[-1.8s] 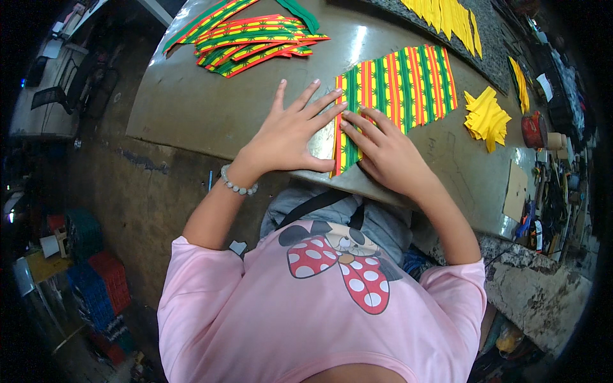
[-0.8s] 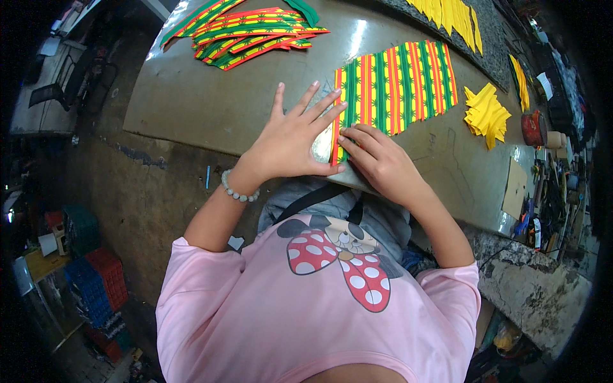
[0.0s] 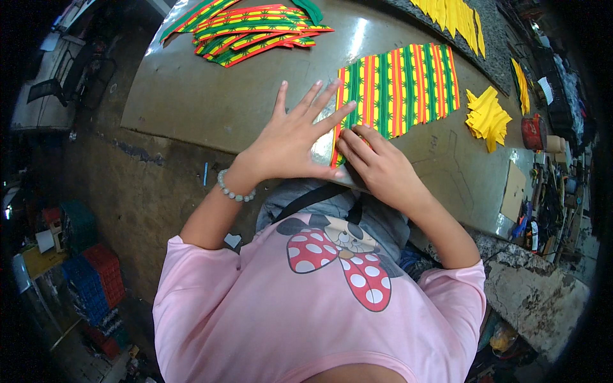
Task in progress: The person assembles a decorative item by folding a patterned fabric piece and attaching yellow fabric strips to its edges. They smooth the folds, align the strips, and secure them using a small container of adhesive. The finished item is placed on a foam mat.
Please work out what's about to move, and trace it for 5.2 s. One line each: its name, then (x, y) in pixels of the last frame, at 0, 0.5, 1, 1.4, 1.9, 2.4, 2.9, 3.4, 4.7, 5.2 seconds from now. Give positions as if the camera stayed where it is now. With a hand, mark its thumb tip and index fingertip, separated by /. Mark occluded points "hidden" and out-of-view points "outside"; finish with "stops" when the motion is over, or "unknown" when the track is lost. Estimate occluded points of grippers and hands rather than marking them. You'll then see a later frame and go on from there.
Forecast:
red, yellow and green striped fabric panel: (395, 95) (394, 96) (394, 95) (396, 94) (401, 89) (400, 90) (400, 88) (396, 89) (358, 90) (363, 104)
left hand: (338, 172)/(348, 105) (326, 160)/(340, 114) (325, 161)/(339, 114) (324, 162)/(338, 112) (320, 165)/(331, 115) (322, 163)/(332, 115) (329, 163)/(326, 96) (338, 114)/(328, 71) (339, 63)/(336, 31) (410, 75)/(401, 72)
right hand: (355, 166)/(343, 140) (356, 174)/(341, 149) (358, 177)/(340, 152) (355, 182)/(339, 159) (341, 184)/(331, 162) (339, 185)/(330, 171) (343, 130)/(337, 117) (346, 75)/(344, 55) (408, 64)/(404, 54) (425, 74)/(425, 72)

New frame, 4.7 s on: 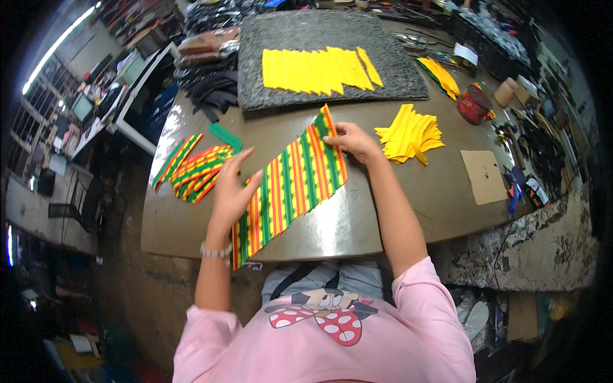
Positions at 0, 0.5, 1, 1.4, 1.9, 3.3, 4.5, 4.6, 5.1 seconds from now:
red, yellow and green striped fabric panel: (289, 184) (298, 193) (298, 228) (288, 226) (293, 228) stops
left hand: (260, 174)/(250, 151) (322, 150)/(320, 150) (339, 194)/(343, 180) (336, 201)/(341, 189) (342, 215)/(341, 187) (339, 210)/(344, 189) (342, 209)/(344, 183) (342, 208)/(345, 183) (340, 215)/(346, 180)
right hand: (321, 140)/(319, 133) (330, 142)/(333, 139) (360, 193)/(363, 183) (358, 215)/(355, 206) (358, 192)/(363, 185) (366, 205)/(356, 187) (364, 196)/(365, 181) (365, 197)/(365, 185) (364, 198)/(362, 193)

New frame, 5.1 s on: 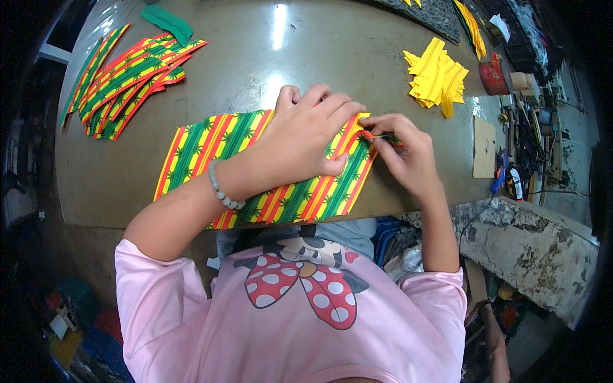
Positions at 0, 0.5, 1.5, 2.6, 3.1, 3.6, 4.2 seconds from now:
left hand: (338, 156)/(359, 110) (337, 159)/(359, 114) (332, 159)/(353, 128) (339, 155)/(350, 116) (335, 157)/(348, 133) (332, 158)/(343, 136) (336, 158)/(353, 120)
right hand: (376, 140)/(376, 133) (364, 127)/(372, 120) (381, 137)/(368, 116) (367, 129)/(376, 118) (365, 127)/(372, 113) (374, 139)/(368, 122) (360, 173)/(356, 152)

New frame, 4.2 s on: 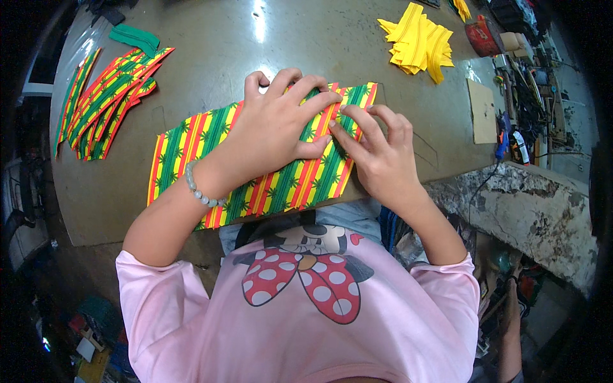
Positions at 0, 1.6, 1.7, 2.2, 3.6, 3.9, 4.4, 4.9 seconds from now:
red, yellow and green striped fabric panel: (259, 161) (254, 159) (253, 159) (253, 156) (281, 144) (271, 137) (271, 149) (271, 149)
red adhesive can: (482, 37) (482, 37) (482, 37) (482, 37) (483, 38) (480, 37) (468, 141) (450, 132)
dark round can lid: (491, 33) (491, 33) (491, 33) (491, 33) (493, 34) (489, 35) (481, 136) (468, 132)
left hand: (322, 140)/(333, 98) (323, 151)/(339, 69) (323, 150)/(338, 68) (322, 149)/(336, 76) (313, 183)/(330, 108) (309, 221)/(294, 150) (465, 156)/(477, 111) (447, 143)/(452, 106)
right hand: (351, 152)/(343, 131) (351, 105)/(351, 92) (353, 122)/(353, 111) (358, 88)/(362, 77) (468, 32)/(500, 41) (466, 30)/(487, 32) (430, 143)/(487, 131) (425, 135)/(480, 130)

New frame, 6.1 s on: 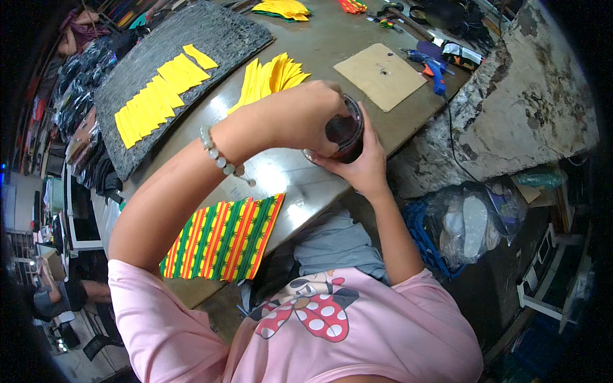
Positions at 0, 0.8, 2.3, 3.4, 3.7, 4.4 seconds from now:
red adhesive can: (343, 136) (342, 135) (317, 125) (343, 119) (330, 47) (315, 44)
dark round can lid: (342, 122) (352, 121) (270, 86) (341, 112) (331, 34) hidden
left hand: (327, 147)/(337, 118) (319, 117)/(337, 108) (278, 95)/(294, 78) (356, 130)/(369, 93) (355, 45)/(348, 12) (260, 227)/(250, 202)
right hand: (316, 163)/(360, 102) (312, 162)/(347, 108) (364, 141)/(337, 115) (483, 234)/(494, 221) (469, 239)/(480, 225) (291, 204)/(272, 181)

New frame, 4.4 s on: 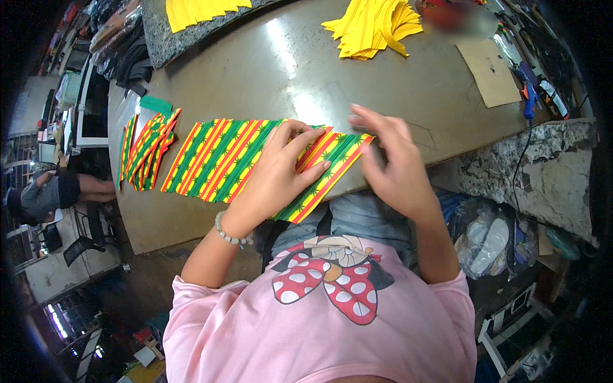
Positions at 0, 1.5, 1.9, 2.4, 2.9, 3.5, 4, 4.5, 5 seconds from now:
red, yellow and green striped fabric panel: (257, 163) (262, 166) (262, 166) (264, 167) (266, 167) (266, 162) (264, 163) (267, 159) (270, 157)
left hand: (324, 165)/(323, 131) (328, 179)/(334, 155) (328, 178)/(334, 154) (328, 180)/(331, 154) (329, 180)/(329, 152) (333, 169)/(333, 148) (294, 192)/(293, 177) (267, 170)/(263, 151) (255, 235)/(255, 235)
right hand: (374, 152)/(365, 119) (371, 132)/(349, 133) (370, 137)/(346, 133) (386, 166)/(360, 153) (368, 171)/(352, 158) (548, 135)/(566, 115) unknown

